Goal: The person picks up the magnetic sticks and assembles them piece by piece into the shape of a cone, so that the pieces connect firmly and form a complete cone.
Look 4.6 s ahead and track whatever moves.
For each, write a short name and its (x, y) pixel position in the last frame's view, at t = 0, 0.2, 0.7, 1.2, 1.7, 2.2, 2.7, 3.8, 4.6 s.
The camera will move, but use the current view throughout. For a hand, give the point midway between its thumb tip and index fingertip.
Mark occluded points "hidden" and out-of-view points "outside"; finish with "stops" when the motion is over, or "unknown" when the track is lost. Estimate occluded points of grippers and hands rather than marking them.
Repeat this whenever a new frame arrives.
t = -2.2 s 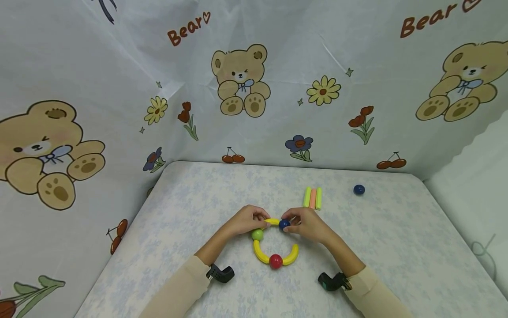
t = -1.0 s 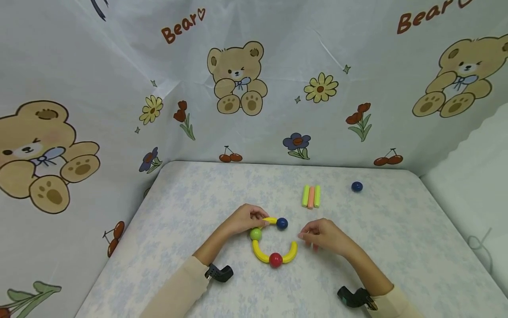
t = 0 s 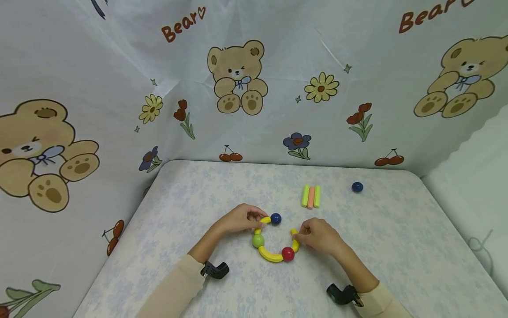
right hand: (301, 241) (302, 242) (302, 241) (302, 240) (300, 238) (298, 238) (298, 239) (325, 202) (325, 201)

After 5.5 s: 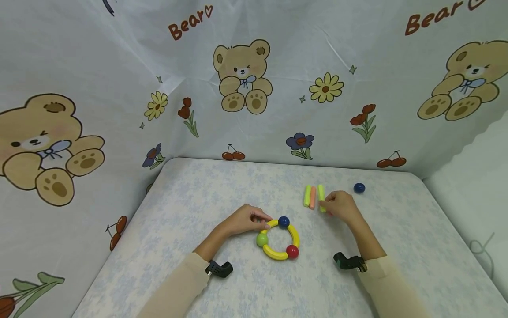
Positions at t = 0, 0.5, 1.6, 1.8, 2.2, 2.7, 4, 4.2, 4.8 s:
light green magnetic stick: (321, 199) (308, 204) (293, 205) (290, 208) (288, 209) stops
right hand: (326, 205) (311, 209) (296, 212) (293, 213) (291, 215) (290, 218) (321, 195) (318, 196) (318, 202)

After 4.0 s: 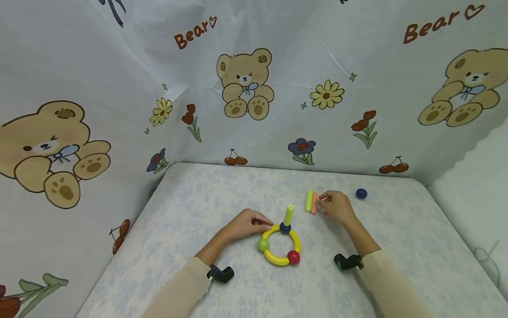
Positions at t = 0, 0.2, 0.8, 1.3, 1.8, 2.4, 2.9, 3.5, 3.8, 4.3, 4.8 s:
pink magnetic stick: (314, 203) (314, 203) (315, 203) (318, 207) (314, 213) (306, 223) (303, 231) (296, 240) (295, 242) stops
right hand: (322, 201) (320, 201) (320, 208) (323, 211) (319, 215) (310, 226) (306, 234) (299, 248) stops

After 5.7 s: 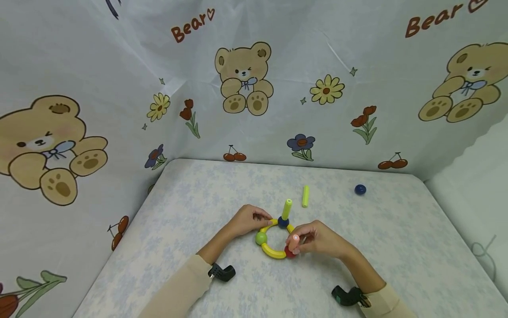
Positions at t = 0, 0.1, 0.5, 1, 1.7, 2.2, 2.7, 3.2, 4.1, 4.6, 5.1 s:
light green magnetic stick: (287, 209) (287, 209) (287, 209) (287, 209) (287, 209) (280, 207) (279, 208) (279, 208) (269, 209) (267, 210) (264, 214)
pink magnetic stick: (293, 243) (293, 243) (293, 243) (294, 242) (294, 242) (298, 236) (298, 236) (298, 235) (301, 222) (300, 216) (296, 213)
right hand: (294, 249) (295, 248) (298, 243) (306, 235) (301, 237) (296, 229) (310, 240) (299, 248) (300, 234) (301, 228) (297, 223)

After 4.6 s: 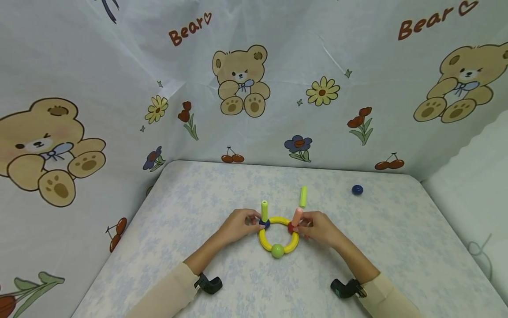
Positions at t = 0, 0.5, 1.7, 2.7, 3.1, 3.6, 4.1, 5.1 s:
light green magnetic stick: (303, 196) (303, 196) (303, 196) (304, 197) (307, 200) (313, 209) (315, 220) (298, 228)
right hand: (298, 228) (295, 223) (309, 199) (310, 203) (312, 205) (317, 212) (318, 224) (303, 236)

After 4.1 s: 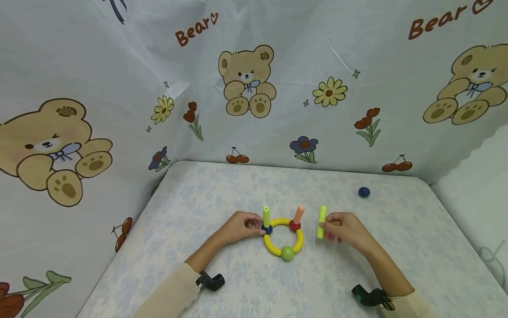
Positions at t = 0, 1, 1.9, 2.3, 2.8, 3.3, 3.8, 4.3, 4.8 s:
light green magnetic stick: (321, 223) (304, 230) (291, 238) stops
right hand: (324, 227) (308, 238) (294, 247) (294, 249) (294, 249) (314, 242) (346, 206) (367, 189) (368, 192)

